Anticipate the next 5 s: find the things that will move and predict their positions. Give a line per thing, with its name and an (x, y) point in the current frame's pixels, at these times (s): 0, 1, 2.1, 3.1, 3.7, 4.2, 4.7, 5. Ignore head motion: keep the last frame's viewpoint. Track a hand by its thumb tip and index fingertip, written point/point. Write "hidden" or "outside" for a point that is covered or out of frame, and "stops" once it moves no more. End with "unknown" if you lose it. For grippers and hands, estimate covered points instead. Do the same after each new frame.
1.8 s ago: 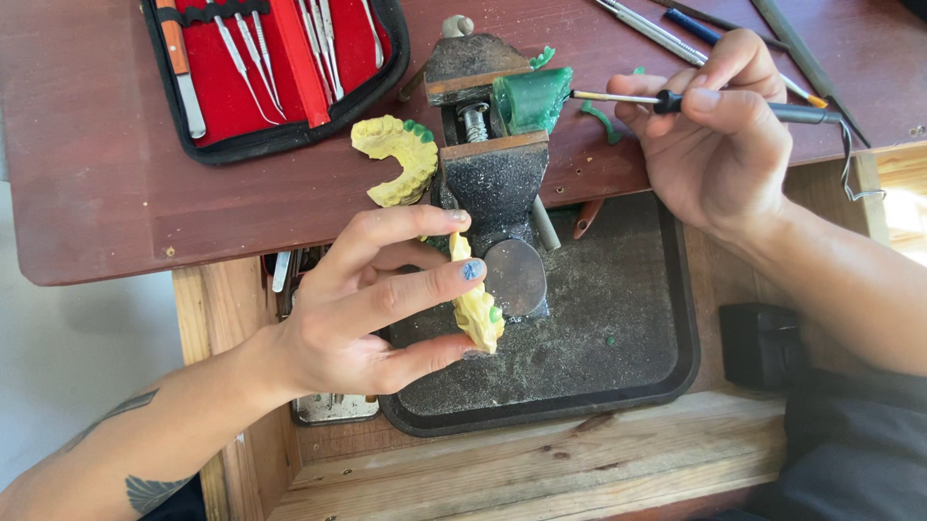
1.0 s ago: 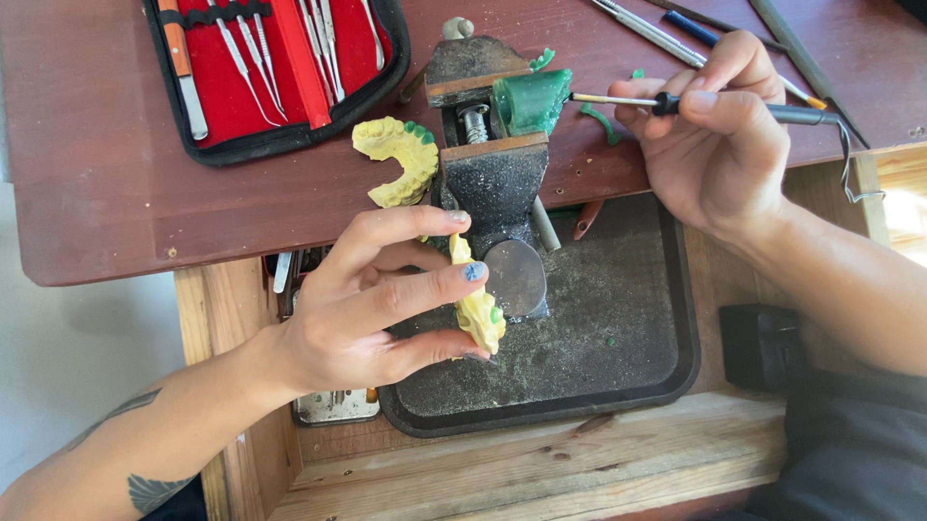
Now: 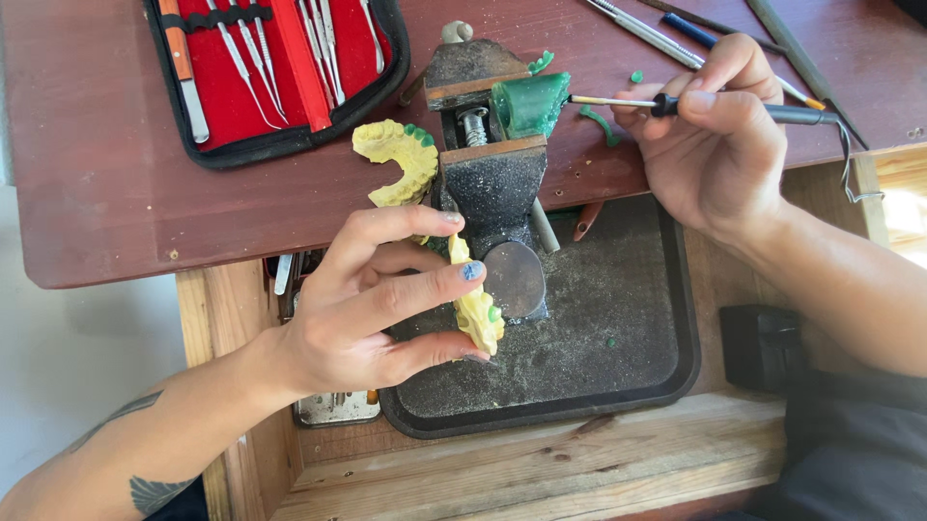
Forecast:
black electric wax pen with metal tip: (710, 107) (687, 277) (682, 277) (679, 278) (677, 278) (680, 274) (680, 276) (686, 264)
right hand: (688, 103)/(704, 102) (651, 287)/(670, 271) (640, 292)/(664, 271) (640, 295)/(659, 272) (641, 294)/(660, 271) (646, 290)/(662, 268) (643, 291)/(662, 268) (648, 276)/(668, 255)

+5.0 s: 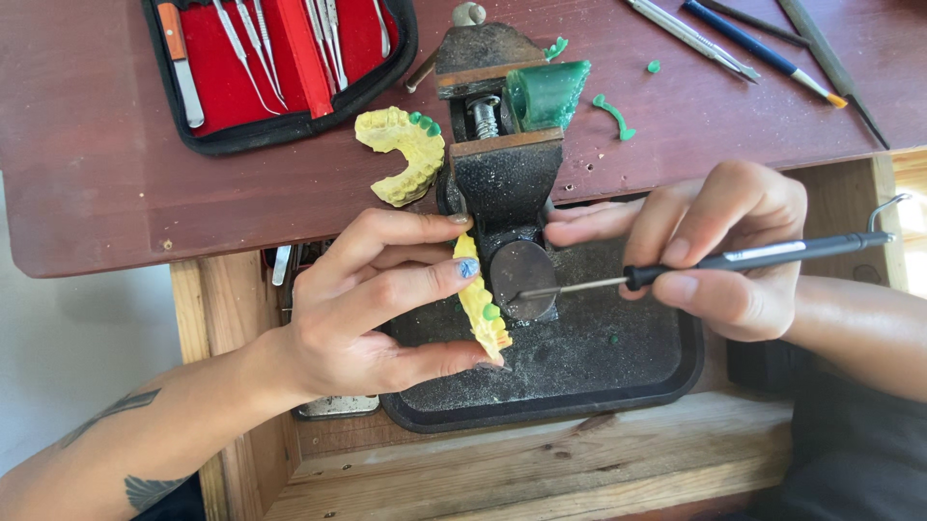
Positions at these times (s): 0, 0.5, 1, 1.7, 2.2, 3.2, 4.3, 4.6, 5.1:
yellow dental model with a small green wax patch: (478, 301) (477, 310) (479, 316) (481, 314) (481, 312) (484, 310) (478, 328) stops
black electric wax pen with metal tip: (707, 266) (745, 97) (735, 97) (729, 93) (730, 95) (731, 92) (710, 297) (707, 303) (702, 303)
left hand: (491, 356)/(465, 272) (483, 341)/(464, 299) (485, 337)/(462, 312) (484, 336)/(472, 297) (487, 337)/(471, 289) (486, 333)/(476, 288) (473, 331)/(461, 326) stops
right hand: (666, 278)/(688, 256) (730, 97)/(740, 88) (722, 95)/(736, 88) (711, 91)/(727, 86) (713, 90)/(730, 89) (713, 87)/(730, 85) (672, 294)/(696, 291) (661, 306)/(683, 299) (653, 306)/(681, 298)

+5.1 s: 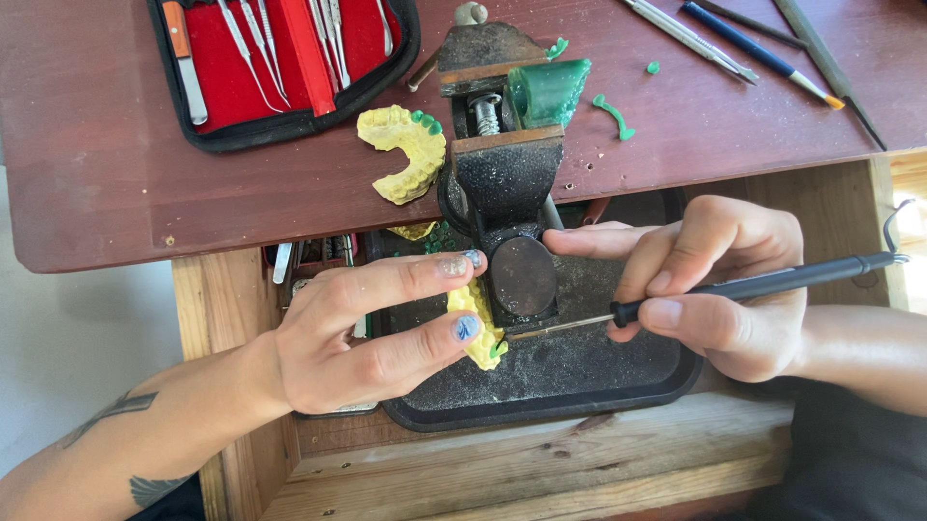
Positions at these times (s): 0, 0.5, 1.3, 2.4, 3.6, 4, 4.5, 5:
black electric wax pen with metal tip: (700, 300) (699, 296) (701, 296) (717, 266) (729, 81) stops
left hand: (469, 325)/(464, 322) (467, 324)/(462, 324) (465, 324)/(464, 323) (485, 333)/(468, 311) (490, 341)/(476, 286) stops
right hand: (651, 302)/(678, 294) (655, 301)/(679, 292) (658, 302)/(678, 295) (690, 271)/(705, 256) (712, 71)/(730, 71) stops

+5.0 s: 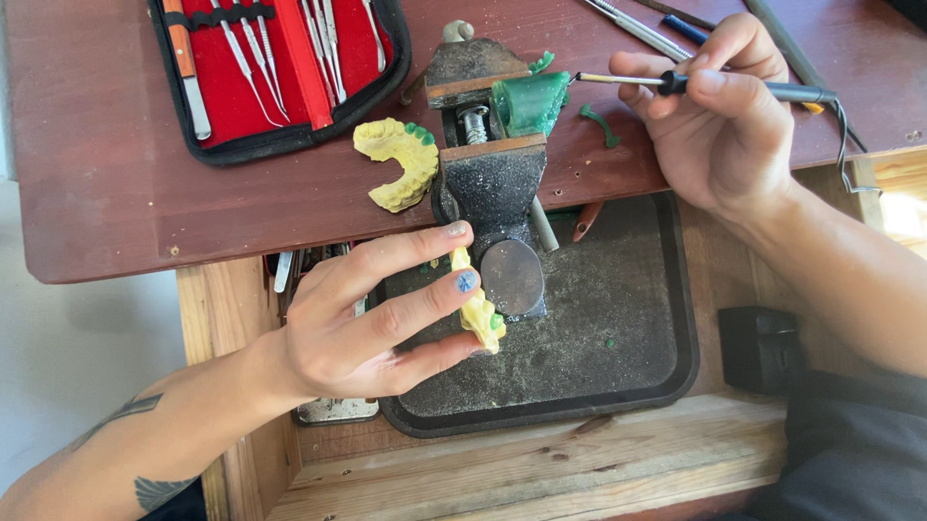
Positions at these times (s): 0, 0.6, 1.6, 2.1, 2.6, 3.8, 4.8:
black electric wax pen with metal tip: (708, 85) (707, 86) (706, 86) (708, 86) (724, 99) (674, 269) (675, 266)
right hand: (695, 82)/(705, 73) (692, 80)/(705, 73) (692, 83)/(704, 73) (694, 84)/(706, 75) (705, 94)/(721, 90) (639, 286)/(661, 262) (635, 285)/(656, 261)

